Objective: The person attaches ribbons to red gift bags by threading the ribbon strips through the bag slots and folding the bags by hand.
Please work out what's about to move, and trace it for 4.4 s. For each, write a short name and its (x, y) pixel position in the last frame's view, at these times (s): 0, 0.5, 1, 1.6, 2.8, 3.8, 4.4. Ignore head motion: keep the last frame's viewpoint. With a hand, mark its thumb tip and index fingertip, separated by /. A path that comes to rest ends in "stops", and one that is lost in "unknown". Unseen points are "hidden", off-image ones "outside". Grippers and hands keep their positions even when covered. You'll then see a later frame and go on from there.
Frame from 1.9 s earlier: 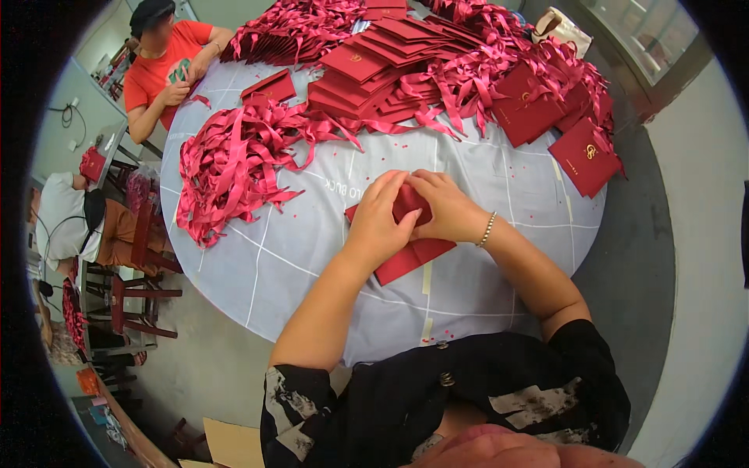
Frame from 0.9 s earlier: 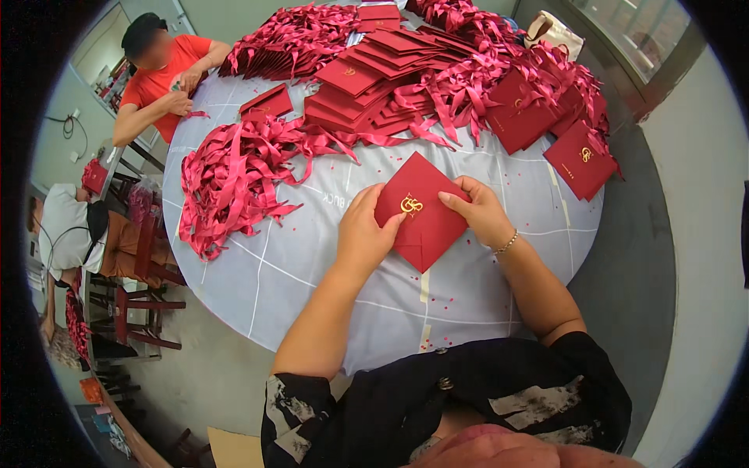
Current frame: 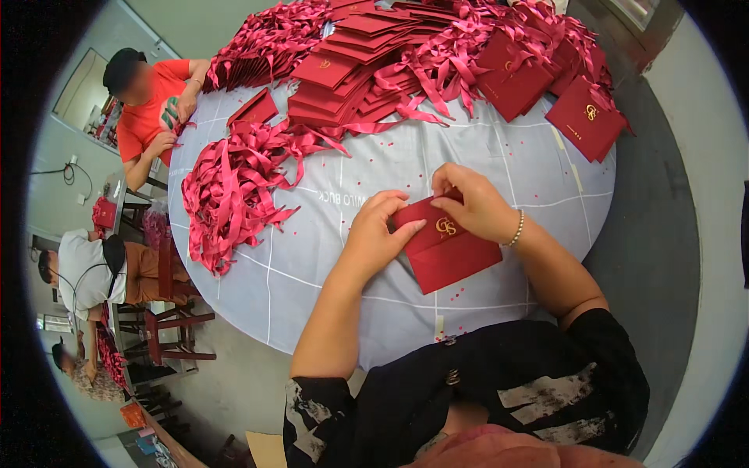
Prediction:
red gift bag with gold logo: (446, 242) (446, 236) (446, 239) (446, 241) (442, 246) (441, 234) (446, 223)
pink satin ribbon: (418, 113) (419, 112) (421, 144) (430, 175) (433, 174) (428, 168) (440, 172)
left hand: (418, 228)/(407, 219) (416, 221)/(401, 217) (416, 222)/(403, 213) (418, 229)/(405, 213) (412, 224)/(411, 216) (411, 212)/(413, 206) (419, 198)/(416, 188)
right hand: (436, 201)/(435, 191) (446, 128)/(438, 125) (450, 196)/(449, 191) (436, 222)/(425, 220) (425, 214)/(425, 211) (428, 205)/(426, 200) (429, 197)/(431, 196)

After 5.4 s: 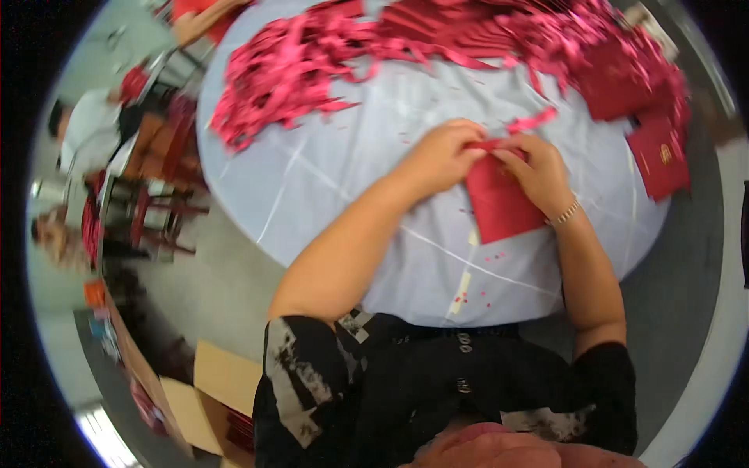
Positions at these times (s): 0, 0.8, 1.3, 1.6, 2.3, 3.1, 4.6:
red gift bag with gold logo: (503, 195) (509, 193) (537, 206) (536, 218) (541, 225) (512, 221) (503, 219)
pink satin ribbon: (529, 123) (538, 128) (555, 122) (552, 122) (532, 136) (507, 154) (498, 158)
left hand: (481, 154)/(483, 149) (489, 153)/(493, 144) (525, 168)/(525, 154) (537, 176)/(541, 164) (542, 191)/(544, 179) (483, 177)/(477, 165) (488, 157)/(496, 131)
right hand: (503, 153)/(504, 152) (503, 155)/(504, 151) (539, 154)/(537, 130) (548, 157)/(540, 132) (546, 165)/(536, 132) (517, 180)/(519, 166) (514, 151)/(506, 136)

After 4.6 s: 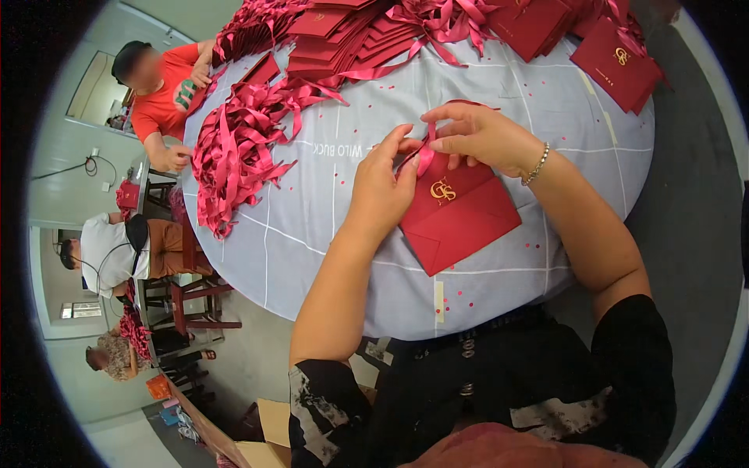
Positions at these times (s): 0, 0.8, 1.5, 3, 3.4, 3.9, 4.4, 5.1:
red gift bag with gold logo: (456, 211) (453, 205) (454, 221) (448, 211) (451, 236) (441, 244) (442, 246) (378, 235)
pink satin ribbon: (425, 154) (423, 142) (463, 176) (450, 156) (488, 216) (472, 240) (450, 238) (454, 104)
left hand: (415, 159)/(412, 130) (402, 146)/(408, 142) (437, 181)/(430, 171) (424, 167)/(420, 159) (442, 193)/(444, 184) (435, 213)/(440, 202) (438, 216)/(438, 206) (375, 143)/(392, 135)
right hand: (433, 142)/(425, 129) (478, 98)/(464, 83) (439, 132)/(432, 134) (441, 149)/(436, 142) (459, 172)/(473, 172) (450, 190)/(454, 195) (425, 166)/(430, 179) (488, 64)/(472, 75)

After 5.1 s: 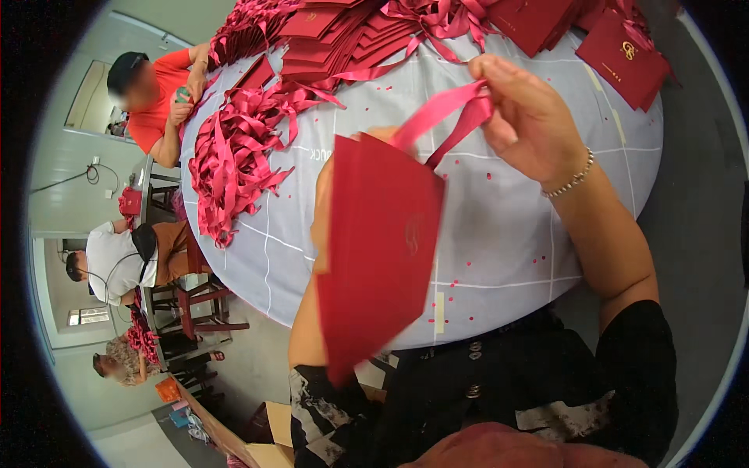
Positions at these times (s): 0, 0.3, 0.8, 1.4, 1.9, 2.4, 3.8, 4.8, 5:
red gift bag with gold logo: (380, 246) (432, 202) (428, 206) (425, 194) (424, 202) (399, 202) (418, 191) (426, 188) (424, 190)
pink satin ribbon: (456, 103) (421, 113) (421, 113) (398, 103) (392, 112) hidden (406, 128) (386, 119) (389, 116)
pink satin ribbon: (442, 49) (442, 49) (442, 49) (397, 88) (392, 107) (370, 97) (396, 109) (390, 88) (391, 98)
left hand: (373, 155)/(391, 144) (335, 126)/(347, 117) (427, 170)/(409, 148) (420, 155)/(393, 146) (415, 164)/(400, 147) (399, 164)/(385, 142) (252, 414)/(279, 409) (368, 143)/(361, 144) (394, 165)/(387, 144)
right hand: (493, 65)/(475, 77) (473, 85)/(456, 74) (477, 84)/(462, 63) (420, 132)/(415, 127) (432, 147)/(437, 140) (420, 124)/(419, 113) (419, 146)/(416, 141) (424, 131)/(421, 123) (420, 139)/(423, 131)

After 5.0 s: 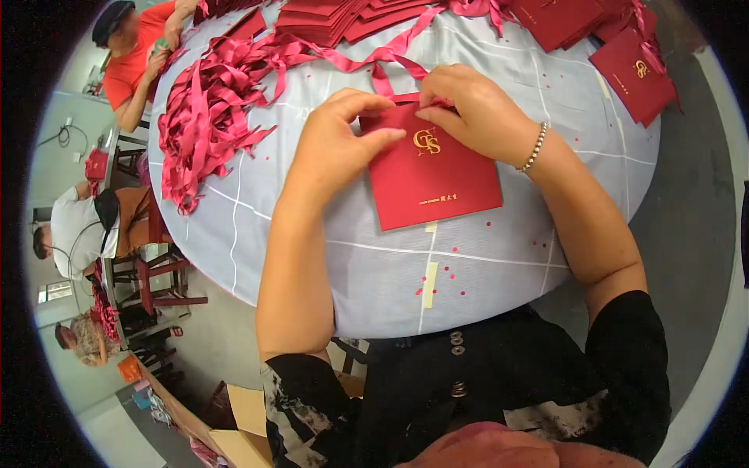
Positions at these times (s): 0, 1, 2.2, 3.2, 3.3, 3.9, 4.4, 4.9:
red gift bag with gold logo: (431, 164) (436, 178) (438, 174) (450, 182) (451, 188) (451, 196) (461, 197) (472, 208)
pink satin ribbon: (383, 85) (384, 99) (368, 91) (384, 97) (389, 97) (400, 101) (416, 98) (432, 113)
pink satin ribbon: (404, 61) (396, 68) (400, 72) (407, 67) (411, 72) (417, 79) (467, 143) (472, 127)
left hand: (393, 134)/(387, 110) (397, 148)/(383, 130) (391, 146)/(390, 126) (394, 149)/(398, 130) (398, 149)/(403, 132) (404, 162)/(412, 131) (425, 155)/(445, 114) (428, 172)/(437, 143)
right hand: (425, 110)/(430, 101) (414, 130)/(412, 118) (413, 126)/(416, 128) (421, 134)/(420, 124) (423, 140)/(422, 130) (423, 151)/(426, 140) (438, 143)/(436, 128) (439, 92)/(456, 85)

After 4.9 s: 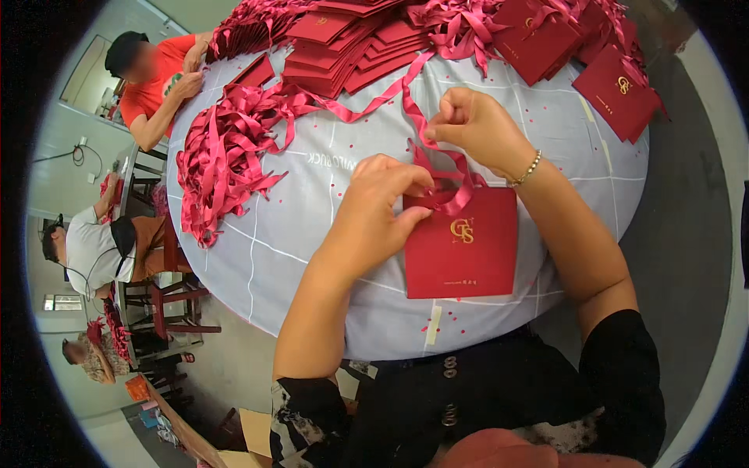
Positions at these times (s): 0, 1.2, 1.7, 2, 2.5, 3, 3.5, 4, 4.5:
red gift bag with gold logo: (461, 243) (441, 239) (430, 221) (431, 221) (433, 221) (434, 223) (422, 218) (424, 220) (429, 226)
pink satin ribbon: (421, 160) (424, 128) (411, 125) (414, 126) (401, 142) (400, 149) (387, 154) (387, 153) hidden
pink satin ribbon: (459, 170) (409, 185) (398, 170) (409, 172) (410, 147) (437, 147) (421, 201) (423, 202) (429, 207)
left hand: (421, 213)/(426, 188) (402, 203)/(402, 172) (383, 195)/(384, 170) (397, 174)/(405, 161) (394, 164)/(399, 162) (402, 172)/(404, 169) (395, 176)/(391, 176) (400, 176)/(395, 171) (404, 180)/(398, 178)
right hand: (429, 139)/(444, 131) (432, 184)/(415, 179) (437, 165)/(421, 148) (437, 166)/(433, 156) (427, 129)/(422, 123) (470, 79)/(458, 63) (429, 174)/(434, 176) (421, 164)/(421, 163) (429, 166)/(430, 165)

